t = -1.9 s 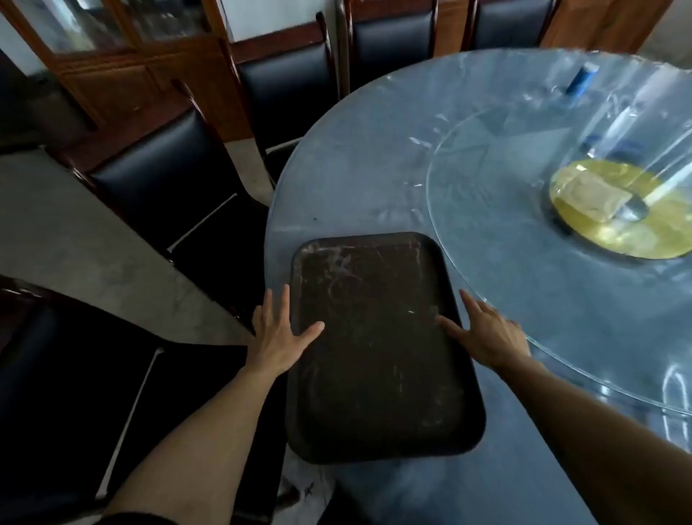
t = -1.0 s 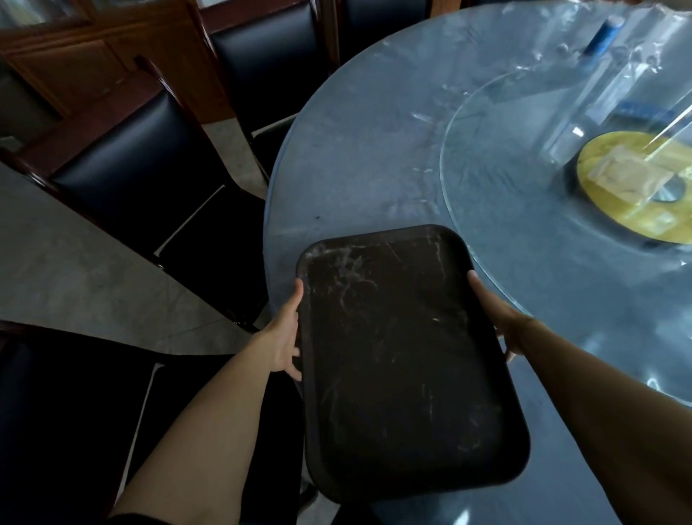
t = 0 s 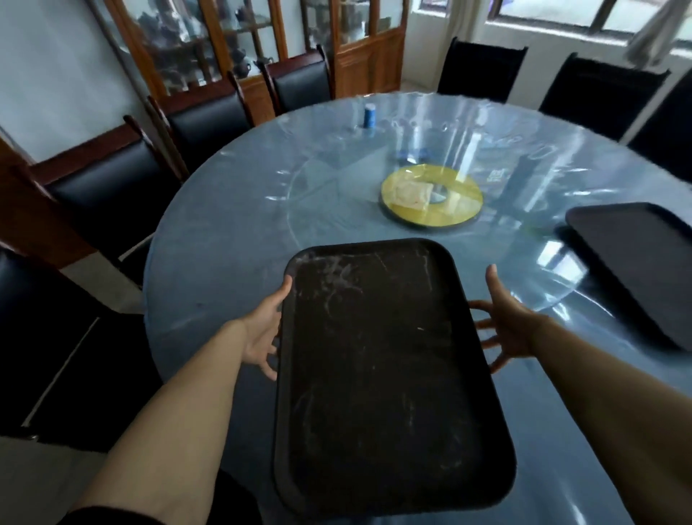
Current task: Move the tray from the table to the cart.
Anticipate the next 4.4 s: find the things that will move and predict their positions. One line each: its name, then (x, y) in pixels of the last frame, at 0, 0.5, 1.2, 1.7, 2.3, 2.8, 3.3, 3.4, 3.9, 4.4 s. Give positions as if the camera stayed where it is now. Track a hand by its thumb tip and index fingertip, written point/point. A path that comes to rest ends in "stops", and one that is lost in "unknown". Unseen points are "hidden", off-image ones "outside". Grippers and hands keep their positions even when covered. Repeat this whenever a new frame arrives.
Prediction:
scuffed dark brown tray: (383, 362) (569, 424) outside outside hidden hidden hidden hidden hidden hidden
left hand: (296, 274)/(316, 319) (505, 290)/(486, 337) outside unknown
right hand: (493, 264)/(467, 306) outside unknown

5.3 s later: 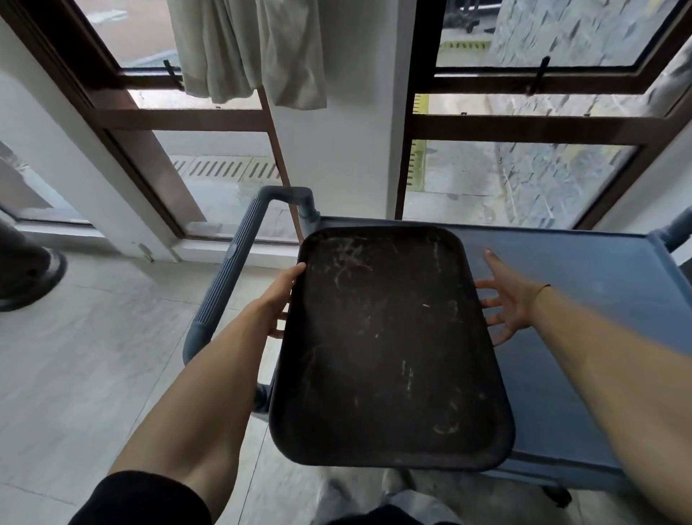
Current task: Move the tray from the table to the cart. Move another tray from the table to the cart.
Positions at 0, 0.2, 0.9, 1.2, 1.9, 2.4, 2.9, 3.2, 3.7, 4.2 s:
scuffed dark brown tray: (386, 333) (382, 335) (382, 349) (383, 350) (381, 347) (384, 352) (384, 352) (384, 352) hidden hidden
left hand: (306, 265)/(315, 292) (306, 268)/(313, 294) (314, 288)/(304, 304) (313, 291)/(298, 299) (301, 272)/(293, 272) (283, 285)/(254, 240) (132, 454)/(45, 407) outside unknown
right hand: (479, 245)/(464, 287) (477, 255)/(461, 293) (472, 281)/(459, 311) (466, 286)/(457, 316) (436, 285)/(457, 288) (390, 268)/(411, 236) (288, 338)/(293, 269) outside/(69, 443) unknown

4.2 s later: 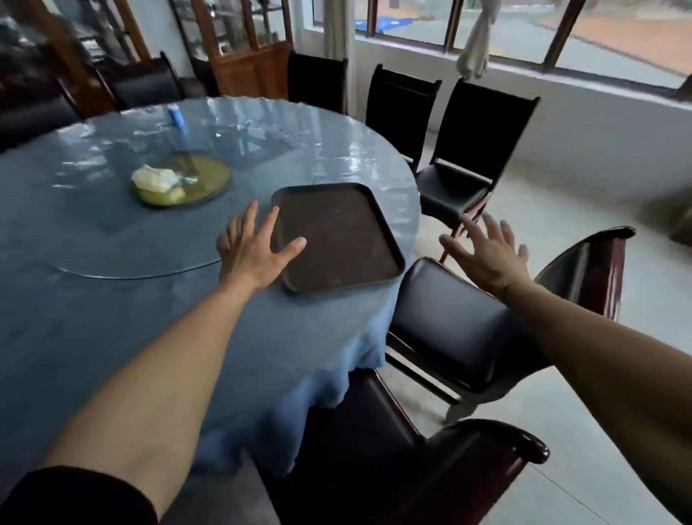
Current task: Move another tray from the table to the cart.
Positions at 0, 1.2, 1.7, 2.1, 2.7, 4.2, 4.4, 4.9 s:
dark brown tray: (335, 233) (335, 233) (337, 231) (341, 232) (356, 234) outside hidden hidden
left hand: (301, 241)/(272, 209) (287, 223)/(265, 229) (290, 206)/(285, 234) (284, 203)/(287, 234) (279, 193)/(287, 233) outside outside unknown
right hand: (445, 238)/(464, 217) (371, 213)/(388, 211) (372, 198)/(375, 222) (379, 190)/(380, 218) (413, 179)/(408, 215) unknown

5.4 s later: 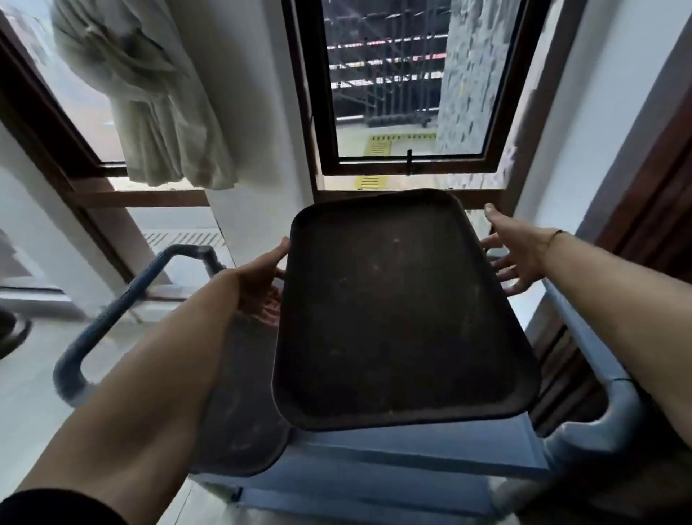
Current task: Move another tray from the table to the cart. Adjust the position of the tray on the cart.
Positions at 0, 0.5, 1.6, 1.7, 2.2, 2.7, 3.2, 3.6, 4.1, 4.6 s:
scuffed dark brown tray: (243, 384) (243, 384) (243, 384) (243, 384) (243, 384) (243, 384) (243, 384) (243, 384) (227, 366) (235, 352)
dark brown tray: (393, 300) (423, 333) (428, 382) (427, 381) (429, 381) (428, 373) stops
left hand: (293, 237)/(298, 287) (343, 268)/(343, 316) (360, 328)/(356, 361) (360, 329)/(357, 361) (359, 333)/(347, 355) (303, 334)/(290, 325) (182, 382)/(186, 356) (169, 418)/(185, 379) (160, 473)/(189, 410) (174, 446)/(198, 394)
right hand: (483, 204)/(472, 252) (511, 255)/(499, 299) (504, 322)/(512, 357) (503, 324)/(510, 359) (491, 336)/(505, 355) (410, 322)/(424, 315) (249, 363)/(275, 341) (208, 404)/(239, 374) (182, 473)/(211, 415) (192, 449)/(217, 399)

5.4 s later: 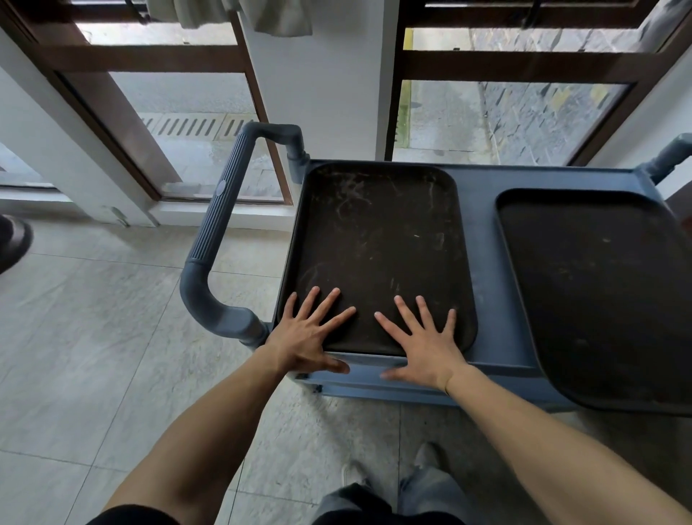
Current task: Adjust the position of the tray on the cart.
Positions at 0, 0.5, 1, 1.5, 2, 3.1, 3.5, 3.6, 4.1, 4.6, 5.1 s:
dark brown tray: (609, 286) (609, 286) (609, 286) (609, 286) (609, 286) (621, 263) (607, 245) (608, 244) (616, 248) (624, 261) (632, 272)
left hand: (350, 365)/(353, 303) (351, 359)/(359, 317) (351, 360)/(358, 318) (382, 347)/(365, 319) (562, 349)/(520, 307) (623, 358)/(596, 314) (603, 343)/(583, 306) (613, 347)/(583, 307) (618, 382)/(587, 315) (612, 376)/(597, 331) (602, 377)/(603, 341)
right hand: (378, 374)/(378, 311) (379, 361)/(370, 323) (379, 376)/(376, 327) (419, 359)/(415, 326) (652, 367)/(625, 317) (686, 365)/(657, 330) (659, 345)/(633, 318) (659, 353)/(633, 319) (655, 387)/(642, 324) (661, 379)/(648, 339) (673, 398)/(658, 353)

